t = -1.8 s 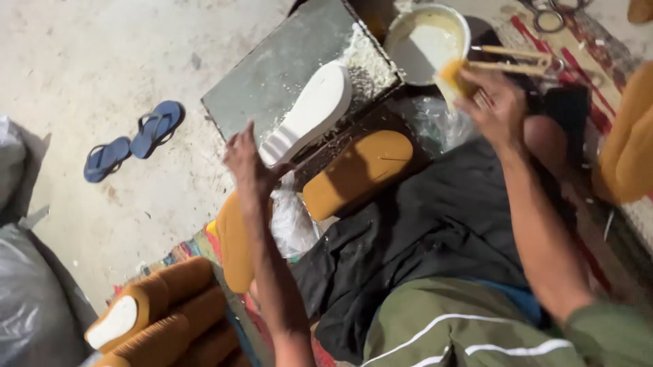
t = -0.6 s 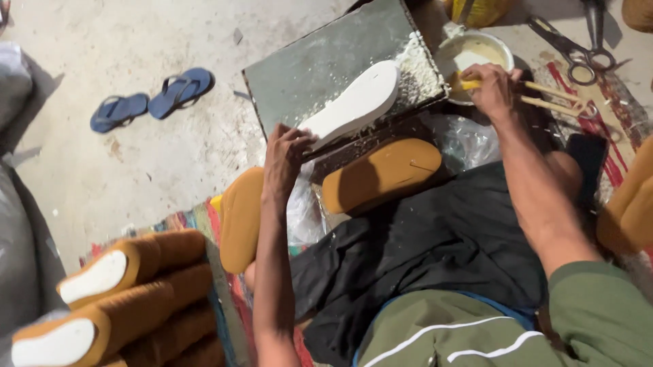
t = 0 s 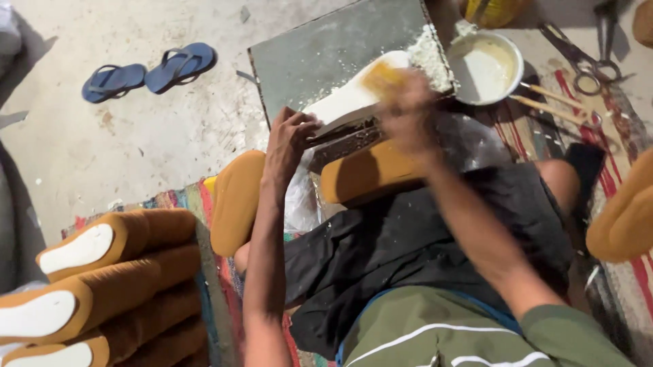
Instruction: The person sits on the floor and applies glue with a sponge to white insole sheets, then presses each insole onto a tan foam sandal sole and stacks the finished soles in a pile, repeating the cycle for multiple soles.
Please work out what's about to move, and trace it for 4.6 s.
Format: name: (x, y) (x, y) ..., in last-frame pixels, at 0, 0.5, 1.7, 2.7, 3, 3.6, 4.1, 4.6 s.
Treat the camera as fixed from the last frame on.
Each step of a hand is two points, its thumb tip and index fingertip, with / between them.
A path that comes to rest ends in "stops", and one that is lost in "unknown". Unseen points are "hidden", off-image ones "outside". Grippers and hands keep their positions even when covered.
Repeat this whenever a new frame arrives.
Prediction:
yellow glue sponge: (382, 80) (338, 92) (340, 98) (366, 56) (366, 56) (366, 56) (366, 56) hidden
white insole sheet: (347, 99) (347, 99) (347, 99) (302, 143) (333, 167) (369, 199) (373, 148) (369, 143)
left hand: (312, 124)/(319, 124) (312, 141)/(318, 129) (303, 133)/(305, 120) (264, 198)/(254, 187) (290, 216)/(283, 207) (320, 236)/(318, 225) (322, 182)/(302, 166) (328, 169)/(309, 160)
right hand: (382, 100)/(377, 81) (357, 96)/(357, 80) (356, 113)/(338, 108) (376, 118)/(380, 85) (388, 149)/(386, 133) (413, 178)/(408, 156) (421, 142)/(430, 120) (413, 135)/(430, 123)

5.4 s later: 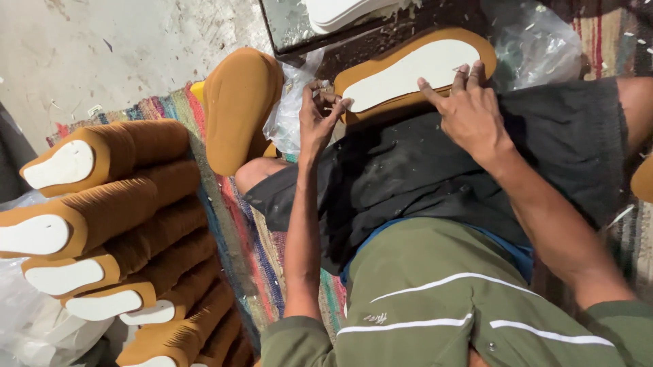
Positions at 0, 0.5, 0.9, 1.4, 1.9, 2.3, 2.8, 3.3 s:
white insole sheet: (410, 74) (401, 94) stops
tan foam sole: (238, 110) (238, 110) (238, 110) (243, 115) (229, 91) (409, 153) (437, 140) (500, 123)
left hand: (345, 99)/(327, 84) (334, 98)/(324, 64) (237, 163)/(231, 158) (236, 99)/(231, 97) (239, 102)/(221, 89) (397, 177)/(405, 155) (406, 174)/(375, 129) (386, 201)/(376, 175)
right hand: (452, 105)/(420, 78) (454, 102)/(441, 88) (404, 218)/(395, 214) (445, 204)/(446, 211) (530, 125)/(544, 120) (444, 155)/(442, 144) (458, 145)/(463, 138) (538, 143)/(541, 136)

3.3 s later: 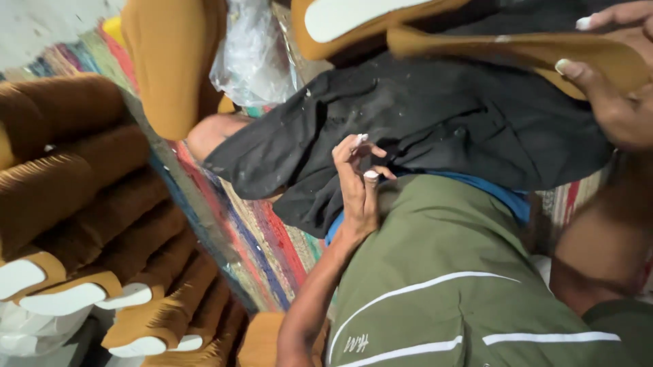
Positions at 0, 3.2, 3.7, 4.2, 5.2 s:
tan foam sole: (520, 49) hidden hidden hidden (175, 127)
left hand: (374, 170)/(359, 136) (411, 169)/(408, 118) (409, 172)/(408, 118) (330, 120)/(302, 86) (213, 140)/(173, 139)

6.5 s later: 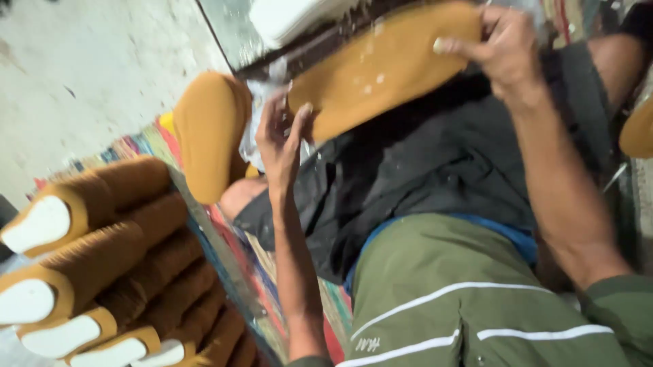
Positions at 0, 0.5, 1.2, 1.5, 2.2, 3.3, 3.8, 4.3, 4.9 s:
tan foam sole: (386, 69) (388, 61) (376, 83) stops
left hand: (307, 114)/(290, 93) (305, 117)/(292, 103) (264, 161)/(260, 115) (317, 182)/(296, 121) (377, 202)/(352, 127) (393, 239)/(392, 181) (380, 213)/(372, 165) (271, 50)/(267, 40) (269, 52)/(265, 30)
right hand: (445, 42)/(458, 17) (444, 44)/(453, 28) (535, 63)/(538, 53) (502, 89)/(458, 73) (487, 84)/(470, 37) (519, 76)/(541, 52) (566, 52)/(558, 47) outside outside

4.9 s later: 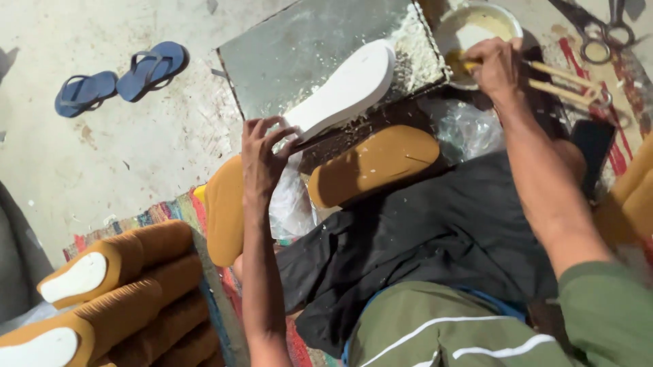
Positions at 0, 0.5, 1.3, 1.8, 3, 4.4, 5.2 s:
yellow glue sponge: (462, 63) (368, 72) (407, 26) (311, 160) (362, 75) stops
white insole sheet: (342, 92) (342, 92) (342, 92) (342, 92) (300, 184) (373, 150) (375, 148)
left hand: (298, 145)/(296, 131) (298, 148)/(301, 133) (304, 144)/(304, 132) (345, 67)/(361, 38) (257, 232)/(248, 221) (326, 174)/(305, 160) (325, 172)/(306, 161)
right hand: (470, 65)/(465, 56) (373, 90)/(363, 80) (404, 41)/(390, 31) (328, 176)/(311, 170) (367, 140)/(356, 105) (398, 165)/(384, 144) (382, 171)/(387, 149)

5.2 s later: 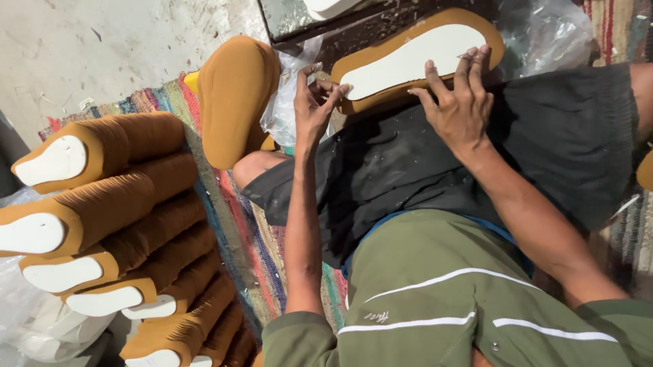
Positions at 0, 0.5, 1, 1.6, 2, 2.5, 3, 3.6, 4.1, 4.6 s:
tan foam sole: (234, 100) (234, 100) (235, 106) (289, 106) (423, 139) (430, 63) (430, 83) stops
left hand: (344, 86)/(322, 67) (355, 97)/(358, 64) (235, 99)/(212, 94) (295, 125)/(308, 106) (353, 173)/(359, 152) (342, 101)/(334, 84) (327, 85)/(315, 73) (320, 51)/(325, 32) (331, 46)/(327, 27) (336, 48)/(342, 37)
right hand: (415, 93)/(429, 64) (414, 99)/(424, 63) (593, 68)/(577, 70) (452, 145)/(487, 103) (461, 125)/(465, 113) (480, 42)/(496, 26) (511, 28)/(535, 21) outside outside outside

